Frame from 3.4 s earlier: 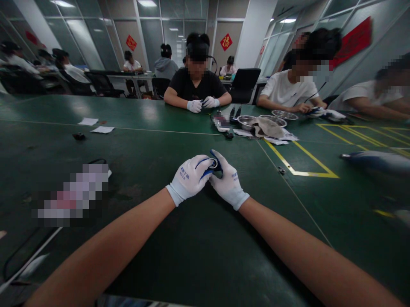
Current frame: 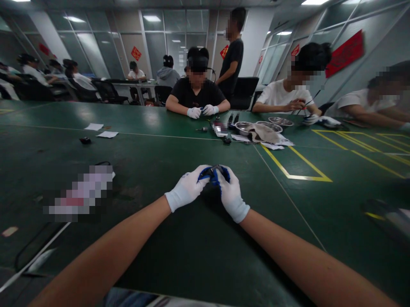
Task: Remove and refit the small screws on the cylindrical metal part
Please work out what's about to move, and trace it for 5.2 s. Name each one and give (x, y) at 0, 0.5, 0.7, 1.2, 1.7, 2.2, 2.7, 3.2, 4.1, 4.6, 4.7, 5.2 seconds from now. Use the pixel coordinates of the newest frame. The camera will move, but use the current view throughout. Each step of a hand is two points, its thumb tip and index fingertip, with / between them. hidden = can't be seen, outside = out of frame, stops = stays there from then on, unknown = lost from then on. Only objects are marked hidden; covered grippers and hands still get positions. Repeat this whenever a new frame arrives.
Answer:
cylindrical metal housing: (215, 174) (234, 169) (233, 167) (229, 166) (228, 169) (227, 171) (218, 177) (217, 178) (214, 185) (214, 185) (214, 185) (221, 176)
left hand: (208, 177)/(212, 169) (197, 160)/(197, 153) (197, 152)/(197, 143) (202, 169)/(208, 165) (197, 171)/(197, 169) (195, 170)/(197, 166) (208, 179)/(211, 172) (210, 181)/(213, 174) (214, 185)/(215, 191) (213, 185)/(213, 193) (212, 184)/(212, 190) (193, 177)/(204, 174)
right hand: (215, 168)/(213, 169) (232, 161)/(232, 163) (228, 161)/(228, 163) (225, 166)/(224, 163) unknown

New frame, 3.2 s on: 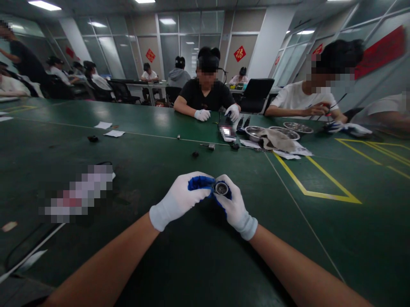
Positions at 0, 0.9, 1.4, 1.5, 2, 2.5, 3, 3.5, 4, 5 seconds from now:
cylindrical metal housing: (221, 188) (217, 196) (217, 196) (216, 195) (225, 185) (223, 188) (220, 190) (217, 192) (223, 186) (220, 191)
left hand: (213, 192)/(216, 183) (216, 196)/(217, 203) (215, 195)/(214, 204) (214, 194)/(214, 201) (196, 184)/(208, 181) (199, 184)/(201, 183) (215, 191)/(217, 188) (216, 193)/(215, 196) (198, 181)/(205, 175) (213, 190)/(216, 188)
right hand: (213, 191)/(216, 190) (207, 198)/(213, 199) (206, 198)/(212, 201) (206, 196)/(212, 199) (217, 187)/(219, 185) (214, 189)/(216, 187) (211, 194)/(214, 192) (208, 196)/(211, 196) (215, 189)/(216, 186) (212, 194)/(213, 192)

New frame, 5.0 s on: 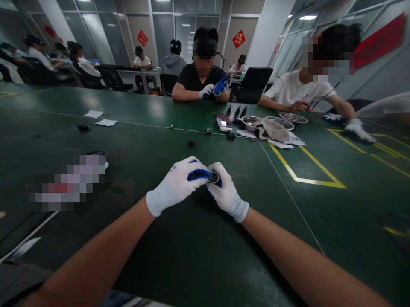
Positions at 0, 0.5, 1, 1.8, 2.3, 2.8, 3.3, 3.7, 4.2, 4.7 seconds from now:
left hand: (208, 178)/(210, 175) (207, 184)/(208, 187) (209, 183)/(207, 188) (217, 192)/(219, 172) (216, 186)/(220, 174) (215, 190)/(221, 177) (215, 189)/(220, 179) (216, 191)/(219, 180) (217, 193)/(220, 181) (218, 191)/(221, 171)
right hand: (207, 181)/(208, 179) (203, 188)/(206, 187) (202, 186)/(207, 187) (208, 177)/(212, 175) (212, 177)/(213, 173) (211, 179)/(214, 177) (210, 181)/(212, 179) (209, 182)/(213, 181) (209, 182)/(214, 182) (209, 179)/(217, 180)

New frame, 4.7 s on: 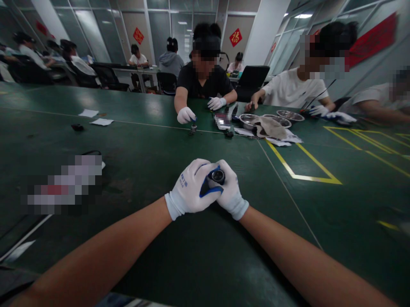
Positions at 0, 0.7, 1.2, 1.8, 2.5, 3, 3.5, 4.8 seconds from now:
cylindrical metal housing: (217, 177) (219, 173) (220, 172) (227, 169) (199, 166) (182, 156) (185, 158) (187, 158)
small black cap: hidden hidden hidden hidden hidden (203, 161) hidden (297, 169)
left hand: (217, 190)/(219, 169) (202, 159)/(198, 150) (206, 137)/(196, 128) (210, 164)/(212, 158) (202, 172)/(203, 165) (190, 159)/(186, 156) (192, 162)/(190, 158) (193, 163)/(192, 159)
right hand: (207, 177)/(216, 178) (210, 172)/(214, 162) (212, 169)/(215, 164) (217, 166)/(220, 164) (212, 167)/(208, 154) (207, 157)/(207, 158) unknown

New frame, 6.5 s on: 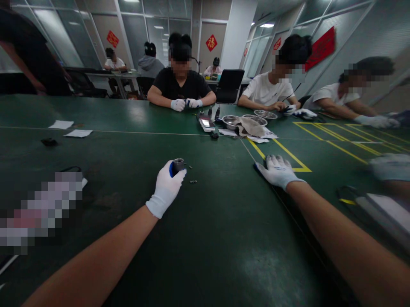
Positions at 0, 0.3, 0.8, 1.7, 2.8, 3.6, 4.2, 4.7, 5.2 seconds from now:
cylindrical metal housing: (178, 165) (179, 166) (181, 165) (201, 170) stops
left hand: (184, 170)/(183, 163) (184, 170)/(183, 165) (189, 169)/(188, 166) (191, 178)/(197, 165) stops
right hand: (253, 163)/(265, 157) (266, 160)/(282, 157) (228, 169)/(231, 157) (194, 173)/(197, 163) (196, 171)/(198, 164) stops

